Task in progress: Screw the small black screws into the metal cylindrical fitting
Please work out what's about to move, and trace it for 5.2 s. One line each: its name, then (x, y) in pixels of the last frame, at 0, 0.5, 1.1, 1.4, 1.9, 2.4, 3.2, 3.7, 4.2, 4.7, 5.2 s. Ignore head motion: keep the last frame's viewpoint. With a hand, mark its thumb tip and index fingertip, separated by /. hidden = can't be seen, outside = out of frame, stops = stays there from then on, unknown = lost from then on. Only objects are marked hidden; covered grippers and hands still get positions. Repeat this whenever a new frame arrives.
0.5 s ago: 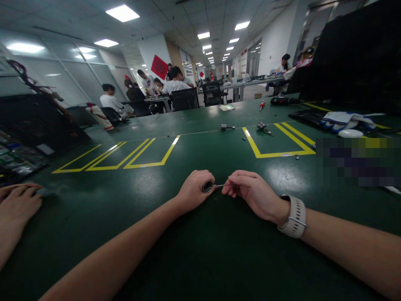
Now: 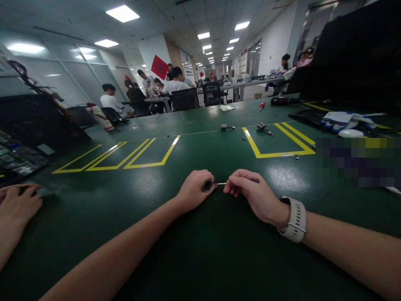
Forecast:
metal cylindrical fitting: (207, 186) (206, 185) (205, 184) (203, 181) (203, 184) (205, 185) (196, 173) (193, 167) (194, 167) (193, 169) (222, 184)
purple-handled screwdriver: (237, 182) (237, 182) (234, 186) (233, 185) (232, 184) (233, 184) (252, 156) (220, 191) (230, 196) (263, 272) (311, 200)
left hand: (215, 186)/(211, 188) (215, 185)/(211, 187) (214, 185)/(210, 187) (213, 182)/(207, 185) (212, 182)/(208, 186) (215, 185)/(210, 188) (208, 174)/(200, 175) (200, 168)/(197, 166) (202, 167)/(197, 160) (203, 171)/(198, 162) (231, 195)/(227, 176)
right hand: (229, 179)/(229, 186) (230, 179)/(229, 188) (224, 184)/(222, 192) (224, 182)/(220, 188) (225, 182)/(221, 188) (229, 179)/(226, 185) (244, 156)/(245, 156) (216, 201)/(211, 198) (224, 208)/(217, 204) (262, 279)/outside (299, 195)/(298, 215)

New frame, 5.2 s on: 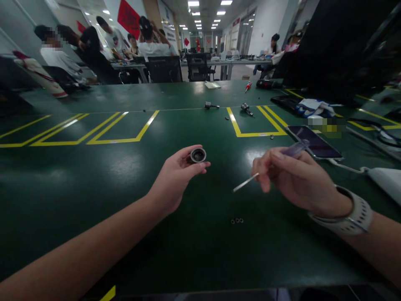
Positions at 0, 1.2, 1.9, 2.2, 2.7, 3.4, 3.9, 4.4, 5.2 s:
metal cylindrical fitting: (198, 156) (208, 174) (215, 182) (218, 187) (227, 194) (225, 191) (219, 185) (219, 185) (215, 185)
purple-handled screwdriver: (276, 162) (274, 213) (285, 202) (268, 204) (265, 205) (268, 197) (264, 196) (261, 186) (272, 236)
small black ring-shaped screw: (242, 221) (242, 221) (227, 205) (225, 208) (230, 208) (227, 207) (228, 205) (233, 204) (222, 189)
left hand: (206, 165)/(203, 149) (216, 186)/(213, 164) (220, 192)/(220, 171) (223, 197)/(224, 176) (230, 206)/(234, 184) (229, 203)/(232, 181) (224, 194)/(224, 173) (222, 193)/(223, 173) (220, 191)/(220, 175)
right hand: (267, 158)/(263, 176) (252, 219)/(265, 233) (269, 202)/(262, 219) (250, 206)/(254, 222) (247, 209)/(256, 224) (251, 198)/(256, 216) (245, 193)/(251, 211) (244, 185)/(249, 201) (252, 232)/(245, 225)

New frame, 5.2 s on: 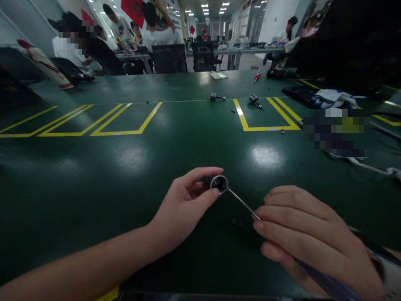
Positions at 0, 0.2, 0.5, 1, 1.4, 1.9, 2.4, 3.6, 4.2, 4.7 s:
metal cylindrical fitting: (218, 184) (220, 189) (219, 192) (217, 193) (216, 191) (215, 185) (218, 183) (221, 197) (218, 183) (219, 182)
purple-handled screwdriver: (288, 251) (278, 247) (273, 249) (271, 254) (297, 230) (272, 193) (277, 246) (275, 254) (276, 205) (271, 210)
small black ring-shaped screw: (241, 223) (241, 223) (241, 223) (241, 223) (241, 223) (241, 223) (234, 204) hidden hidden hidden
small black ring-shaped screw: (234, 222) (234, 222) (234, 222) (234, 222) (234, 222) (234, 222) (234, 222) (234, 222) (234, 221) (224, 214)
left hand: (225, 191)/(225, 172) (224, 193)/(226, 175) (225, 196)/(227, 182) (223, 194)/(226, 181) (222, 190)/(225, 179) (221, 188)/(222, 173) (221, 188)/(217, 173) (224, 192)/(228, 185) (221, 189)/(222, 171) (222, 188)/(217, 172)
right hand: (263, 244)/(253, 233) (258, 241)/(248, 233) (249, 242)/(245, 236) (246, 240)/(246, 242) (267, 221)/(259, 231) (254, 188)/(259, 209) (255, 232)/(252, 244) (249, 243)/(246, 236) (256, 200)/(262, 223) (253, 208)/(252, 227)

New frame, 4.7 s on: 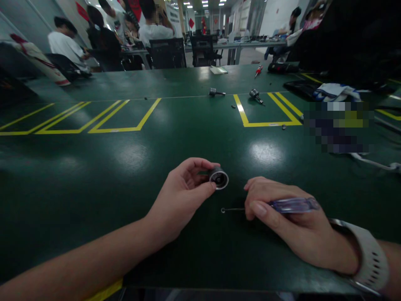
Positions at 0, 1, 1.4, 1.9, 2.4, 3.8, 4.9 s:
metal cylindrical fitting: (219, 178) (224, 189) (222, 190) (208, 174) (196, 149) (185, 149) (184, 149)
purple-handled screwdriver: (273, 207) (274, 244) (272, 248) (290, 250) (268, 152) (221, 153) (221, 150)
left hand: (222, 183)/(216, 168) (222, 192)/(224, 188) (221, 191)/(223, 188) (212, 175)/(216, 165) (199, 158)/(201, 141) (196, 146)/(189, 151) (197, 147)/(188, 152)
right hand: (254, 204)/(252, 223) (245, 236)/(245, 235) (246, 240)/(244, 239) (263, 244)/(253, 240) (246, 152)/(237, 161) (209, 151)/(206, 156) (212, 148)/(208, 150)

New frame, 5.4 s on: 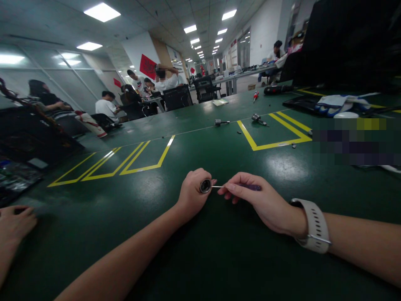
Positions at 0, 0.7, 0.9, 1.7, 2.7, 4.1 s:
purple-handled screwdriver: (238, 186) (238, 184) (241, 184) (240, 194) (237, 187) (249, 187)
left hand: (214, 181)/(209, 188) (211, 179)/(206, 184) (212, 180)/(207, 184) (217, 183)/(212, 188) (218, 184)/(209, 188) (221, 193)/(217, 195)
right hand: (227, 186)/(225, 190) (233, 179)/(232, 186) (232, 180)/(229, 185) (226, 196)/(222, 198) (228, 186)/(225, 192) (235, 179)/(239, 195)

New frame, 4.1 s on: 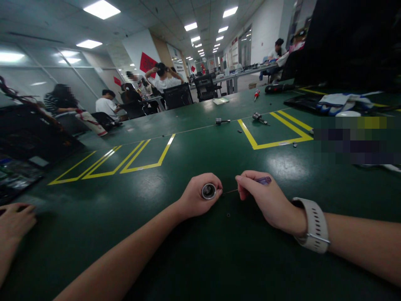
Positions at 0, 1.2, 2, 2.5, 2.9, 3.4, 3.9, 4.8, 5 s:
purple-handled screwdriver: (249, 186) (243, 194) (244, 186) (243, 186) (243, 193) (246, 190) (244, 185) stops
left hand: (221, 192)/(217, 194) (220, 186)/(213, 191) stops
right hand: (235, 177)/(239, 194) (229, 193)/(231, 206) (232, 184)/(232, 196) (231, 181)/(232, 192) (229, 190)/(231, 202) (230, 188)/(231, 200) (233, 180)/(232, 191) (233, 180)/(235, 190) (234, 179)/(237, 190)

